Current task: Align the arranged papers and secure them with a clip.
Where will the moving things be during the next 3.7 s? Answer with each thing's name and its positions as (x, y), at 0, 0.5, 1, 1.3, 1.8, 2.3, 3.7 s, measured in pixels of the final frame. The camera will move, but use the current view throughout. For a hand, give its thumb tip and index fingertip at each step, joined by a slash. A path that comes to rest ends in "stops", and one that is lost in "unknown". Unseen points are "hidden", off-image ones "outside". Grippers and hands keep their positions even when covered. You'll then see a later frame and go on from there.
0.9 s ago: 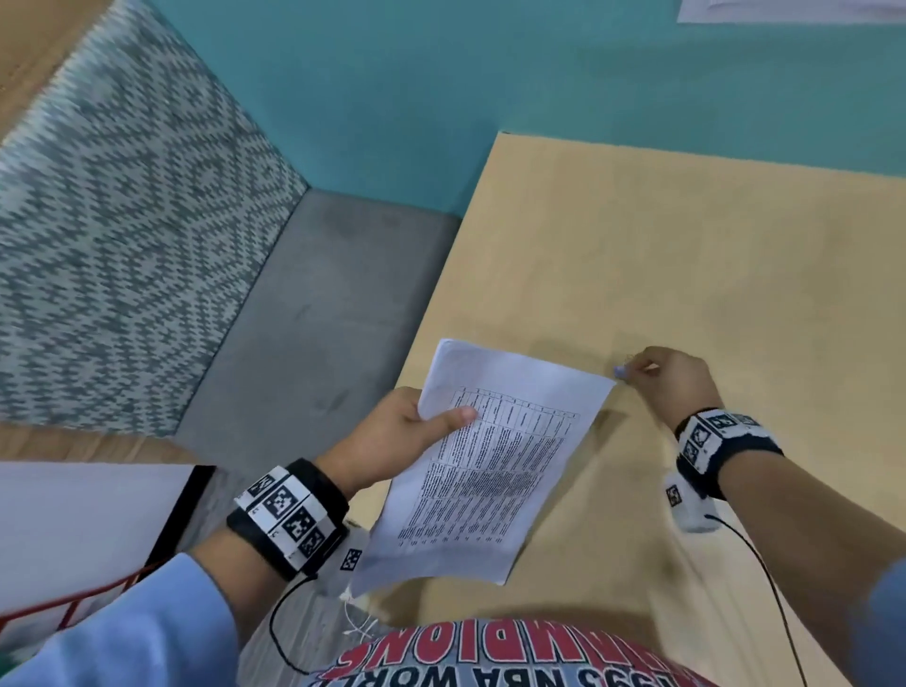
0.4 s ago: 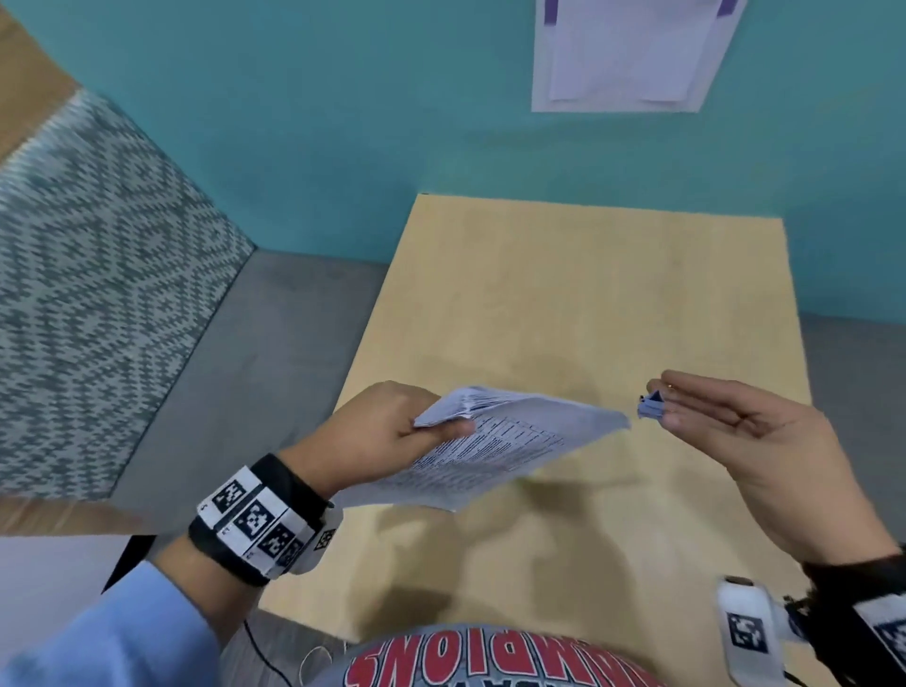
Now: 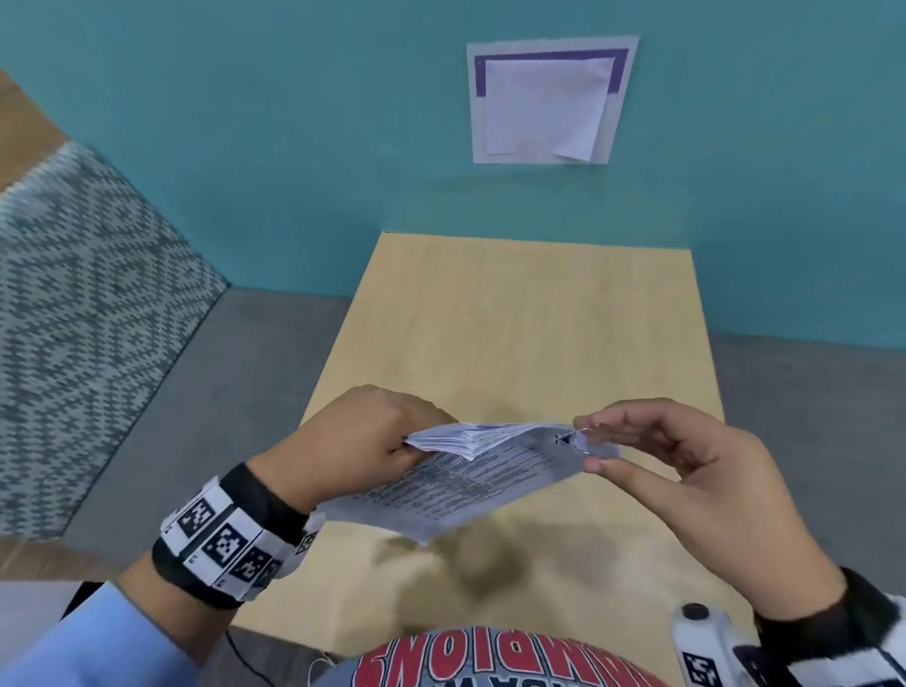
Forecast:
stack of printed papers: (474, 475) (477, 496) (460, 497) (458, 501) (494, 526) (486, 523) (515, 474)
small light blue binder clip: (569, 439) (592, 447) (575, 452) (571, 467) (581, 423) (566, 434) (511, 384)
left hand: (426, 433)/(444, 450) (439, 449)/(460, 469) (423, 450)/(475, 458) (404, 456)/(458, 466) (489, 459)/(434, 474) (481, 466)/(435, 475) (456, 476)/(464, 464)
right hand: (595, 471)/(599, 435) (614, 474)/(629, 472) (600, 481)/(613, 487) (588, 491)/(595, 489) (565, 455)/(588, 386) (545, 460)/(551, 460) (573, 504)/(557, 482)

